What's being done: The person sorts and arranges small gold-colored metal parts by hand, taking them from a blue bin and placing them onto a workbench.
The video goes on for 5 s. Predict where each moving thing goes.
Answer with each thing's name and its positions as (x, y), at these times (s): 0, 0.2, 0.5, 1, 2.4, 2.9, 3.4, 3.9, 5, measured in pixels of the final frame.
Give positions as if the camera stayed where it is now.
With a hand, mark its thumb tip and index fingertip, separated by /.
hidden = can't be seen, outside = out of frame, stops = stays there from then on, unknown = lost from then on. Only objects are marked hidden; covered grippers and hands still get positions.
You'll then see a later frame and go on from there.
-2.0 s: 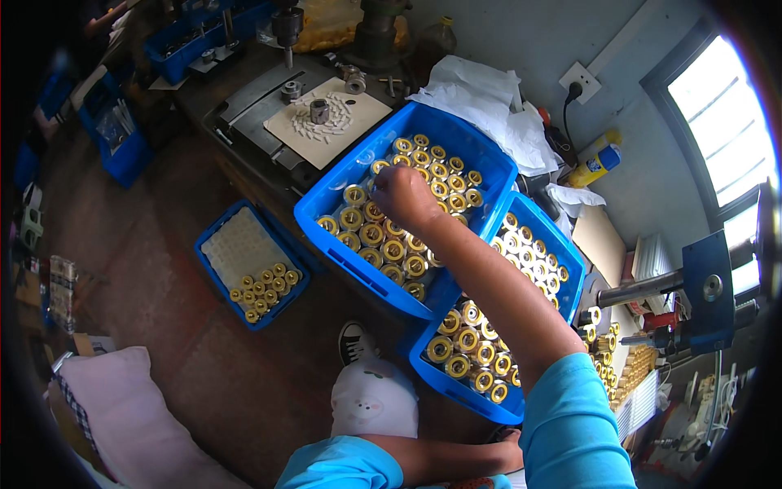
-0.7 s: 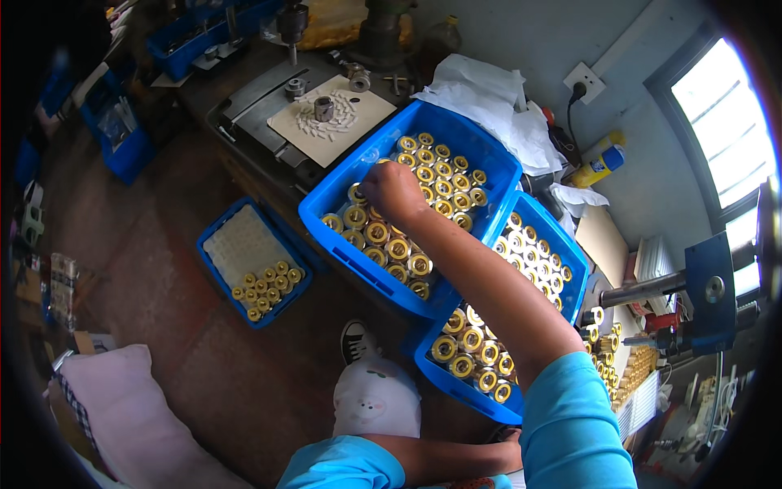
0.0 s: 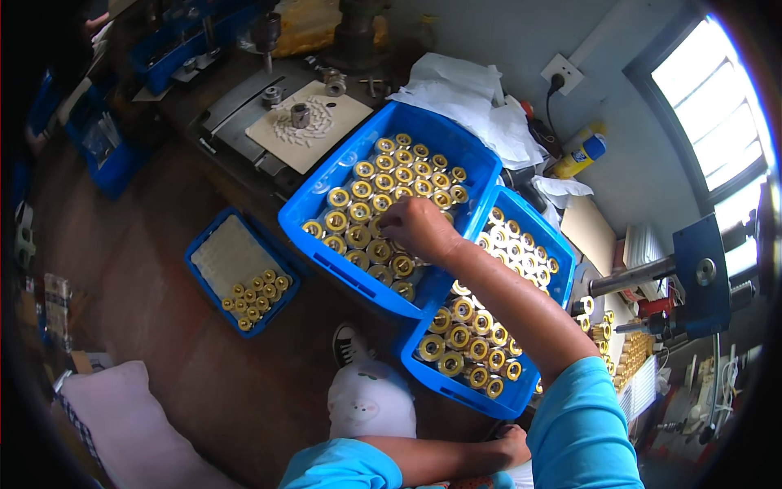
steel gauge pin: (380, 229) (382, 227) (378, 223) (371, 215) (603, 397) (600, 399) (540, 358) (456, 206) (439, 194)
left hand: (515, 455)/(512, 451) (517, 450)/(518, 448) (515, 451)/(515, 449) (520, 449)/(521, 447) (480, 449)/(481, 446) (470, 445)/(476, 442) (486, 451)/(482, 448) (499, 454)/(498, 448) (506, 453)/(507, 446)
right hand: (390, 232)/(389, 225) (392, 232)/(389, 224) (387, 230)/(387, 220) (382, 225)/(380, 219) (605, 401)/(606, 392) (601, 403)/(602, 394) (541, 365)/(542, 357) (464, 206)/(462, 198) (448, 193)/(445, 188)

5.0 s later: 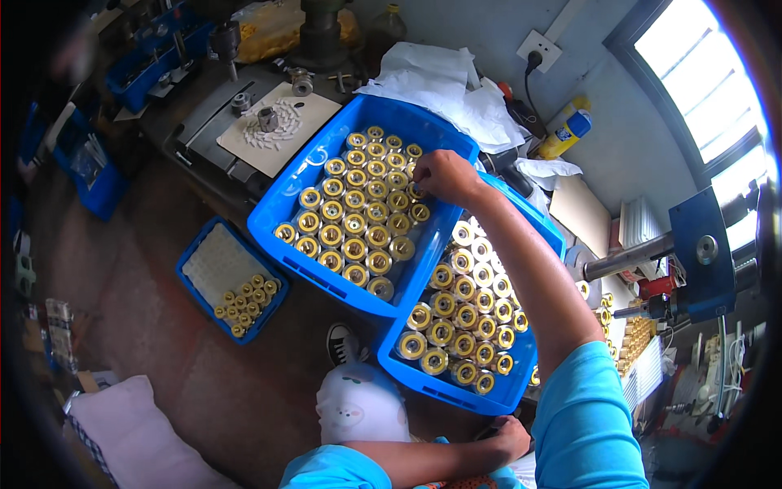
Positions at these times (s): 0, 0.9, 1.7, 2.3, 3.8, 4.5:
steel gauge pin: (414, 186) (508, 318) (624, 395) hidden hidden hidden
steel gauge pin: hidden hidden hidden hidden (484, 244) (396, 204)
left hand: (508, 446)/(509, 439) (495, 443)/(493, 438) (436, 440)/(440, 432) (431, 450)/(428, 445) (491, 450)/(491, 445) (508, 443)/(511, 436)
right hand: (424, 184)/(421, 178) (515, 326)/(512, 310) (621, 399)/(623, 396) (625, 368)/(625, 364) (491, 248)/(492, 238) (398, 203)/(405, 193)

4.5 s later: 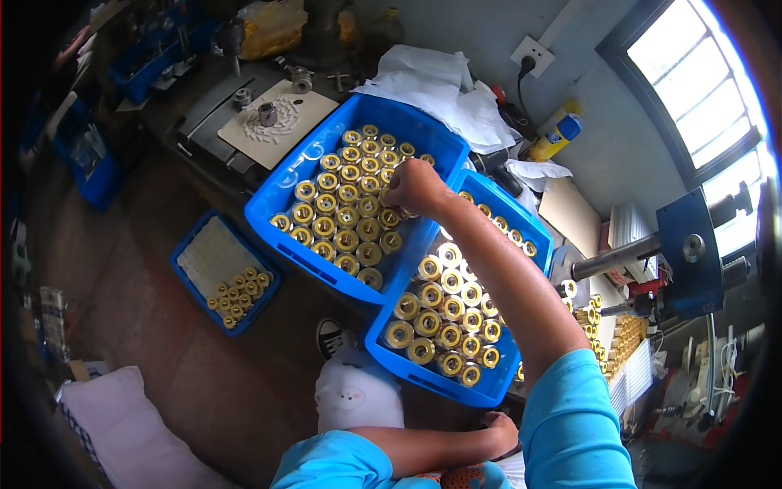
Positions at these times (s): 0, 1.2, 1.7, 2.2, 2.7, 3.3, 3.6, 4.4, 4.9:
steel gauge pin: (387, 199) hidden hidden (561, 349) (601, 399) hidden hidden hidden hidden
left hand: (495, 441)/(498, 434) (494, 444)/(493, 436) (492, 447)/(493, 441) (474, 432)/(472, 429) (446, 426)/(445, 424) (423, 433)/(425, 427) (421, 431)/(422, 426) (416, 432)/(418, 426) (443, 437)/(441, 434)
right hand: (389, 198)/(396, 189) (396, 209)/(396, 210) (386, 218)/(383, 216) (561, 358)/(566, 352) (601, 403)/(603, 400) (604, 425)/(607, 419) (604, 425)/(608, 417) (606, 415)/(617, 408) (609, 414)/(617, 408)

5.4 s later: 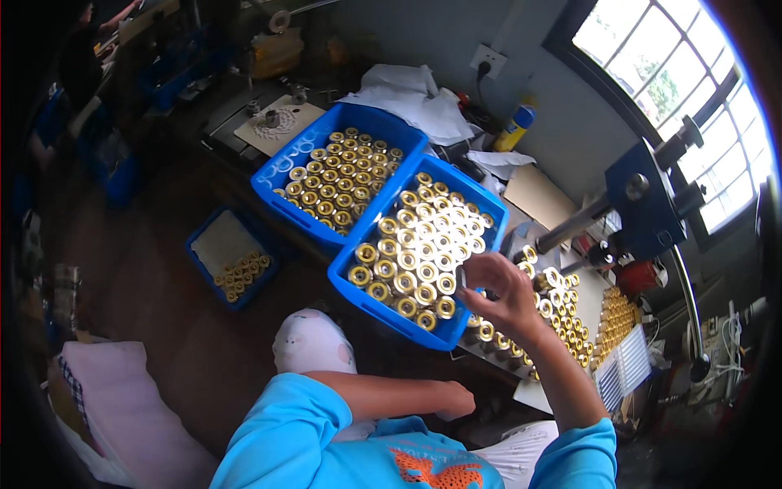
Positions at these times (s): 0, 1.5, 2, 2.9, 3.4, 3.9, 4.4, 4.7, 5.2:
steel gauge pin: (463, 279) (295, 193) (291, 194) hidden hidden (325, 205) (305, 200) (293, 198) (274, 194)
left hand: (447, 411)/(449, 412) (482, 430)/(486, 426) (483, 427)/(486, 423) (475, 432)/(480, 428) (473, 431)/(478, 426) (475, 427)/(480, 420) (482, 422)/(479, 416) (480, 423)/(479, 419) (481, 416)/(477, 413)
right hand: (463, 296)/(467, 268) (297, 199)/(298, 194) (298, 205)/(298, 192) (312, 207)/(311, 200) (314, 210)/(314, 198) (332, 213)/(331, 211) (345, 219)/(343, 218) (345, 216)/(342, 217) (280, 196)/(281, 196)

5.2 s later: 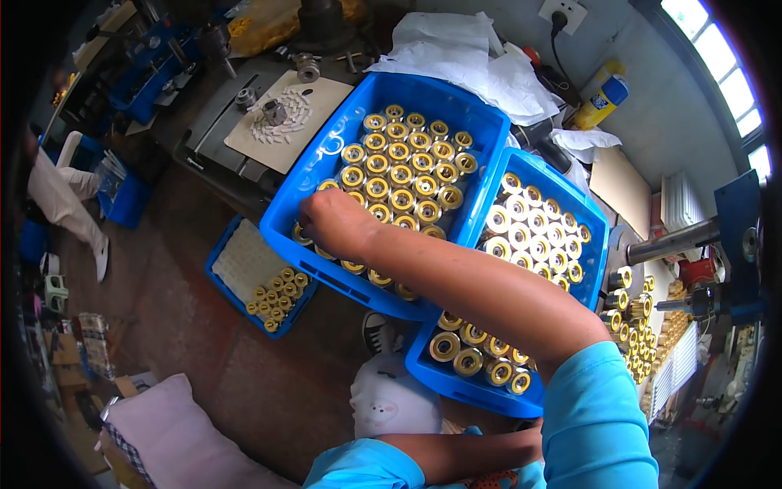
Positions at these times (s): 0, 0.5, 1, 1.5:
steel gauge pin: (302, 226) (369, 236) (631, 370) (658, 408)
left hand: (551, 437)/(547, 431) (528, 441)/(524, 434) (519, 427)/(518, 422) (479, 421)/(482, 418)
right hand: (311, 225)/(311, 223) (369, 243)/(368, 239) (628, 377)/(630, 373) (652, 412)/(655, 409)

